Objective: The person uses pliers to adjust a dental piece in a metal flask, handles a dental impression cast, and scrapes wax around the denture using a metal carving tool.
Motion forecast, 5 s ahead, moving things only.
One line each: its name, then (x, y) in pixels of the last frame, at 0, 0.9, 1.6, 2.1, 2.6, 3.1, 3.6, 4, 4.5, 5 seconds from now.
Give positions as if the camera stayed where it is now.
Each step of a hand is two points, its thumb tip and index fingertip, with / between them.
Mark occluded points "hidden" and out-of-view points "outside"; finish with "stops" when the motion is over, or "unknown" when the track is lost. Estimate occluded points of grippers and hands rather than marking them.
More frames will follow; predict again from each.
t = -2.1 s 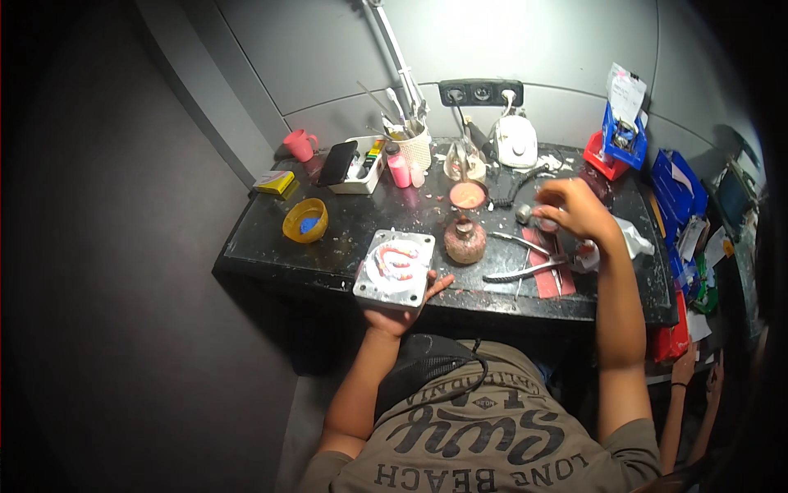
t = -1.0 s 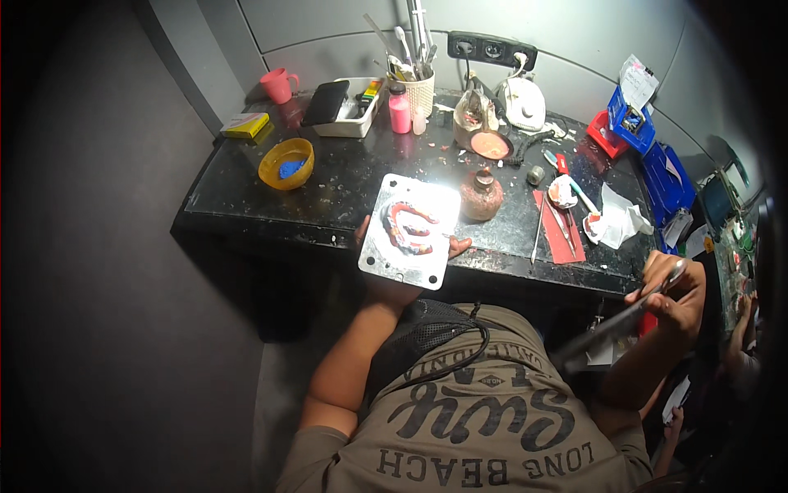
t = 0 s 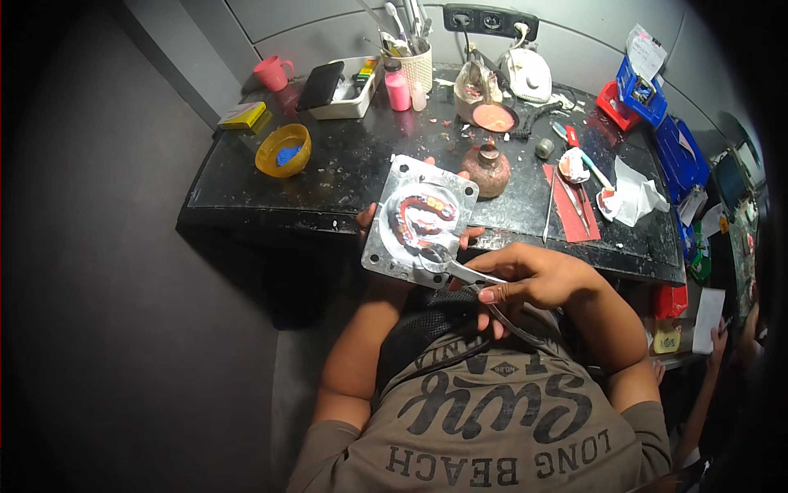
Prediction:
metal dental flask with denture: (420, 221) (426, 219) (426, 219) (423, 218) (420, 224) (419, 237) (422, 238) stops
metal pliers: (480, 285) (490, 299) (467, 272) (469, 271) (484, 272) (489, 268) (505, 261) (511, 239) (507, 255) (518, 255)
left hand: (367, 196)/(429, 156) (381, 198)/(436, 157) (374, 206)/(427, 160) (376, 211)/(435, 180) (362, 211)/(422, 162) (364, 206)/(426, 172) (375, 205)/(442, 173) (378, 201)/(446, 167) (379, 196)/(443, 164) (381, 198)/(450, 172)
right hand: (482, 293)/(455, 285) (489, 304)/(461, 297) (464, 273)/(439, 275) (460, 270)/(436, 272) (482, 276)/(457, 277) (482, 275)/(458, 274) (497, 260)/(477, 269) (503, 248)/(493, 258) (500, 260)/(475, 263) (509, 255)/(495, 263)

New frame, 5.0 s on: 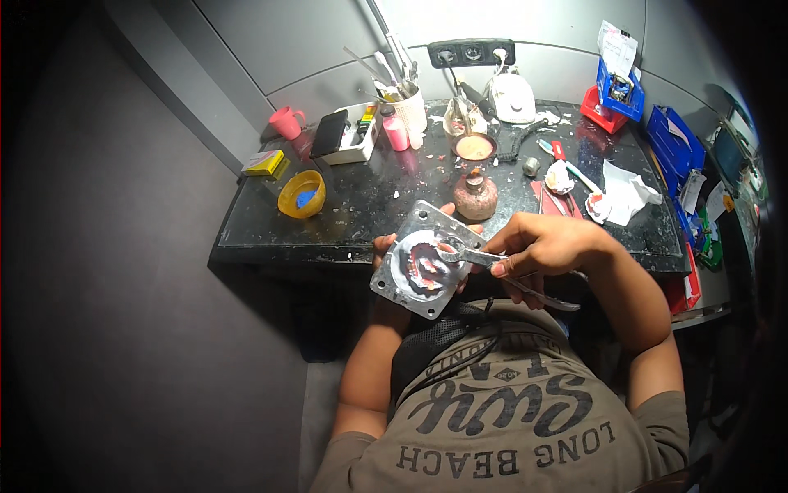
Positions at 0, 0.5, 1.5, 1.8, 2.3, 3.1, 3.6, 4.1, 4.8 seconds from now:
metal dental flask with denture: (426, 259) (429, 260) (441, 258) (441, 259) (443, 258) (417, 247) (422, 248) (424, 254) (427, 243)
metal pliers: (502, 265) (519, 260) (485, 302) (487, 300) (487, 299) (609, 212) (623, 209) stops
flat metal carving tool: (562, 213) (562, 213) (562, 213) (562, 213) (562, 213) (562, 213) (559, 208) (570, 210) (588, 223)
left hand: (382, 230)/(444, 201) (395, 230)/(460, 210) (403, 238)/(445, 207) (403, 240)/(446, 208) (401, 240)/(442, 207) (368, 233)/(432, 205) (380, 260)/(407, 218) (419, 290)/(395, 224) (422, 271)/(377, 210)
right hand: (494, 266)/(485, 276) (508, 266)/(506, 273) (476, 300)/(472, 314) (477, 299)/(474, 315) (476, 299)/(472, 315) (596, 214)/(590, 193) (570, 222)/(569, 213) (598, 227)/(596, 215) (551, 236)/(547, 224)

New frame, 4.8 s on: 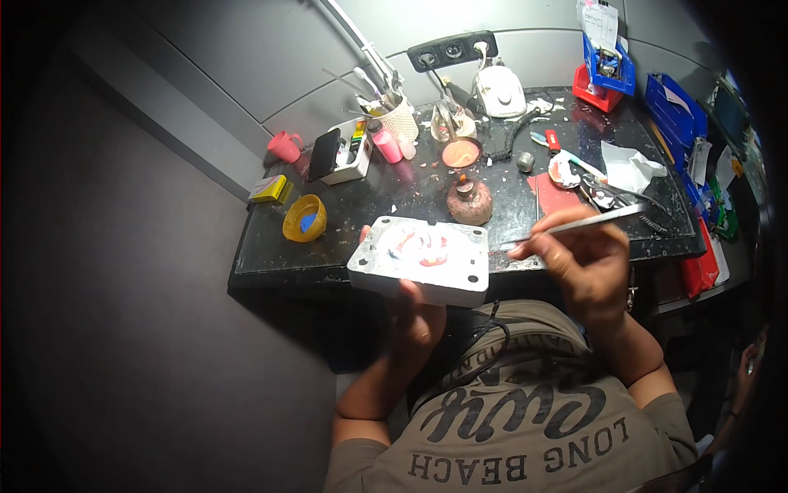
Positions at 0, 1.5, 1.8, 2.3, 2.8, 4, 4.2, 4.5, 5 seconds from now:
metal dental flask with denture: (420, 258) (431, 276) (430, 277) (431, 276) (433, 279) (445, 288) (449, 291) stops
flat metal carving tool: (573, 227) (515, 371) (518, 372) (520, 366) (527, 352) (540, 311) (543, 298) (527, 288) (526, 290)
left hand: (412, 289)/(371, 229) (418, 313)/(393, 244) (420, 313)/(387, 246) (429, 313)/(406, 244) (417, 308)/(390, 239) (417, 285)/(429, 234) (418, 278)/(436, 235) (417, 268)/(442, 240) (422, 267)/(443, 243)
right hand: (540, 240)/(535, 228) (471, 327)/(473, 305) (473, 328)/(474, 305) (478, 327)/(475, 302) (484, 324)/(475, 298) (501, 313)/(484, 288) (499, 299)/(488, 278) (488, 299)/(485, 282) (486, 300)/(481, 287)

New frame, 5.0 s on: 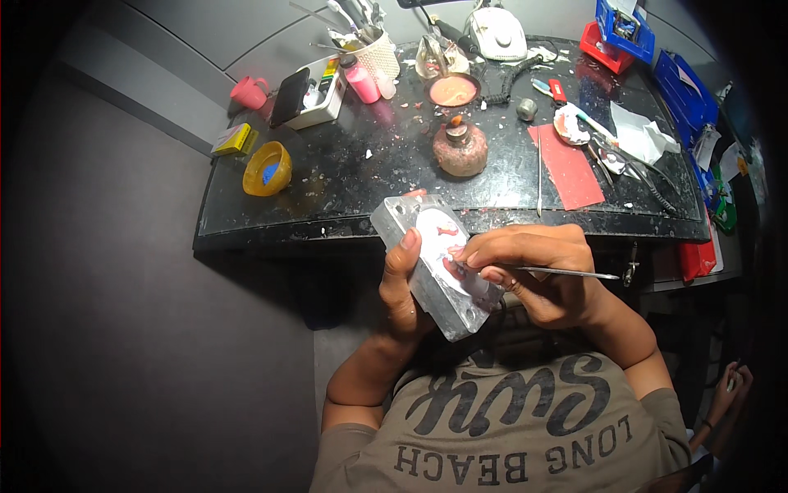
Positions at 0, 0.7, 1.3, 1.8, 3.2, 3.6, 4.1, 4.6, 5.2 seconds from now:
metal dental flask with denture: (436, 264) (441, 264) (445, 266) (451, 265) (424, 220) (385, 192) (386, 191) (388, 193) (374, 179)
flat metal carving tool: (538, 269) (539, 262) (539, 265) (554, 244) (562, 195) (561, 192) (555, 197) (538, 198) (616, 156)
left hand: (404, 229)/(429, 197) (396, 225)/(438, 199) (401, 218)/(441, 199) (396, 207)/(458, 203) (363, 184)/(424, 162) (354, 191)/(355, 137) (355, 202)/(357, 132) (349, 178)/(358, 134) (335, 173)/(340, 139)
right hand: (484, 273)/(477, 257) (486, 268)/(481, 255) (487, 272)/(479, 258) (503, 257)/(499, 236) (534, 179)/(525, 162) (538, 179)/(529, 161) (566, 187)/(538, 138) (557, 178)/(540, 143) (621, 137)/(611, 120)

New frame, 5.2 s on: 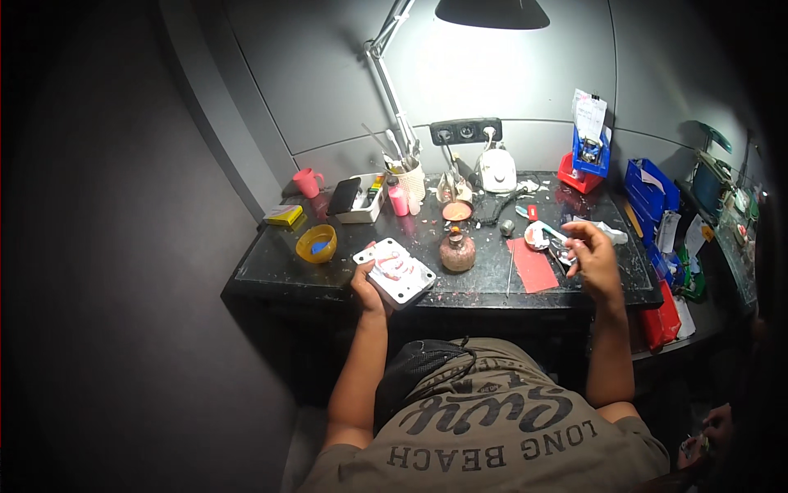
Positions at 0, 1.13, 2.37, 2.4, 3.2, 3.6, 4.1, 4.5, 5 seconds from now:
metal dental flask with denture: (394, 271) (397, 272) (407, 272) (406, 272) (447, 287) (455, 290) (461, 320) (461, 315) (474, 303)
flat metal carving tool: (569, 253) hidden (523, 276) (522, 276) (504, 288) (501, 289) (506, 302) (514, 299) (507, 285)
left hand: (368, 259)/(375, 237) (372, 257)/(378, 239) (385, 244)/(380, 239) (386, 246)/(380, 239) (446, 326)/(424, 269) (450, 326)/(440, 268) (447, 348)/(443, 303) (447, 346)/(445, 281) (464, 333)/(467, 273)
right hand: (572, 238)/(564, 227) (472, 280)/(454, 253) (527, 277)/(523, 270) (525, 278)/(521, 271) (499, 292)/(506, 286) (483, 307)/(496, 283) (495, 313)/(509, 300) (502, 298)/(509, 291) (502, 285)/(514, 281)

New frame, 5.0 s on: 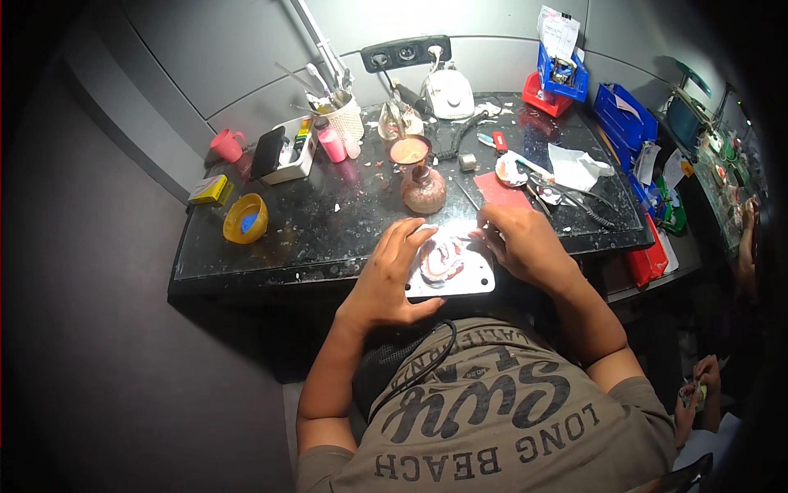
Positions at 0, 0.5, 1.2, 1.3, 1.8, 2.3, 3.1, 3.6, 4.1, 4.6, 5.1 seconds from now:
flat metal carving tool: (483, 233) (483, 241) (474, 238) (474, 238) (474, 236) (474, 232) (483, 233) (471, 228) (471, 227) (465, 217) (476, 221)
left hand: (439, 296)/(433, 226) (442, 300)/(425, 244) (443, 305)/(433, 245) (443, 306)/(433, 248) (445, 305)/(424, 255) (441, 300)/(417, 257) (442, 297)/(423, 241) (440, 296)/(424, 232) (439, 295)/(421, 223) stops
right hand: (478, 234)/(491, 228) (472, 238)/(492, 234) (470, 237)/(488, 233) (469, 237)/(487, 232) (473, 235)/(486, 231) (468, 232)/(488, 230) (481, 236)/(495, 229) (472, 231)/(487, 219) (468, 229)/(485, 223) (462, 220)/(480, 216) (477, 225)/(495, 214)

